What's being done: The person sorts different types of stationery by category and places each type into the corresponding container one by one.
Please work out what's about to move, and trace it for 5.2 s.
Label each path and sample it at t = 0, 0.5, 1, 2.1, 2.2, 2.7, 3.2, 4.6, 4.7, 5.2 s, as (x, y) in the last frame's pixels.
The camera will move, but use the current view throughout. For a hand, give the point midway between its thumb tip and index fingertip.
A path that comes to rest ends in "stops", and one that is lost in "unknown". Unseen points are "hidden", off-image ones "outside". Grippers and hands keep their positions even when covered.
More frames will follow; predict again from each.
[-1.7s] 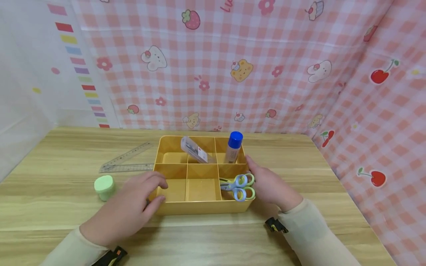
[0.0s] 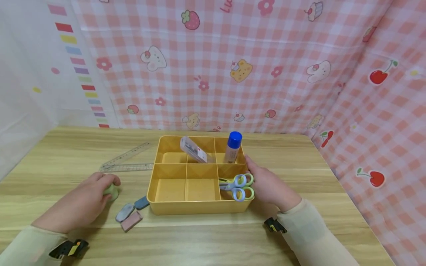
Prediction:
light green pencil sharpener: (112, 192) (114, 181) (134, 177) (201, 186) (204, 187) (207, 191) (209, 190) (212, 193) stops
left hand: (121, 187) (123, 178) (142, 172) (201, 183) (203, 184) (207, 188) (210, 186) stops

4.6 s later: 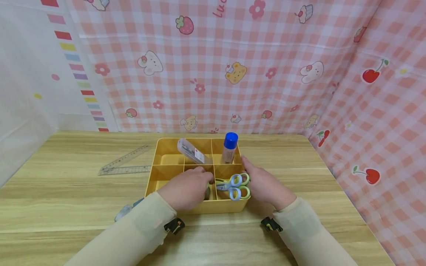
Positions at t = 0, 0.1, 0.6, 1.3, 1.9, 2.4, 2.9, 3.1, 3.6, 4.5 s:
left hand: (208, 183) (207, 183) (207, 185) (207, 184) (207, 184) (208, 184) (211, 181) (208, 182) (190, 187) (161, 188)

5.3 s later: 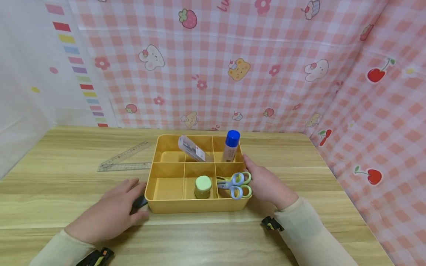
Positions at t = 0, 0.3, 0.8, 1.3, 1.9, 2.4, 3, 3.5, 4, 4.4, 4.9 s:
dark blue eraser: (140, 202) (140, 202) (140, 202) (140, 203) (140, 204) (141, 204) (141, 202) (138, 193) (138, 184) (137, 180) (141, 178)
left hand: (151, 193) (149, 198) (148, 199) (146, 201) (146, 200) (147, 202) (147, 199) (144, 191) (143, 181) (141, 178) (147, 176)

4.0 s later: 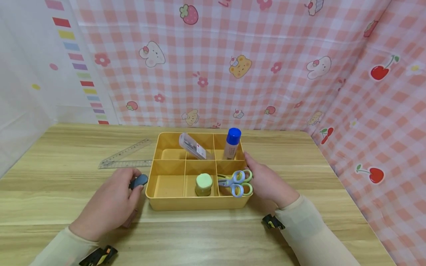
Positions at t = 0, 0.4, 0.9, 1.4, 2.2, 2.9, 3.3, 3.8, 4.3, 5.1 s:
dark blue eraser: (138, 182) (137, 178) (141, 176) (154, 179) (160, 179) stops
left hand: (144, 179) (142, 175) (147, 174) (159, 179) (163, 179) stops

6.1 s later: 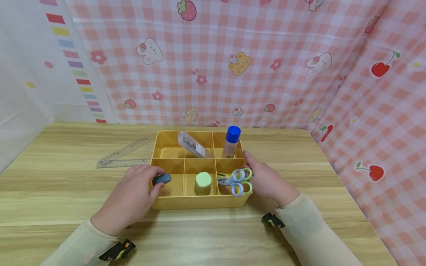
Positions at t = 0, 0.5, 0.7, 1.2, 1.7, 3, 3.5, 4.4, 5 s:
left hand: (166, 178) (167, 179) (167, 179) (167, 180) (168, 179) (167, 176) (161, 169) (146, 197) (143, 209)

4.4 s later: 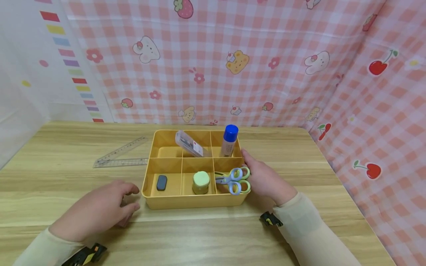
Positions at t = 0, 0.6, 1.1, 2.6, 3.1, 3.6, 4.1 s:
pink and grey erasers: (124, 222) (124, 222) (130, 211) (129, 213) (127, 211) stops
left hand: (144, 196) (140, 209) (138, 211) (134, 216) (133, 206) stops

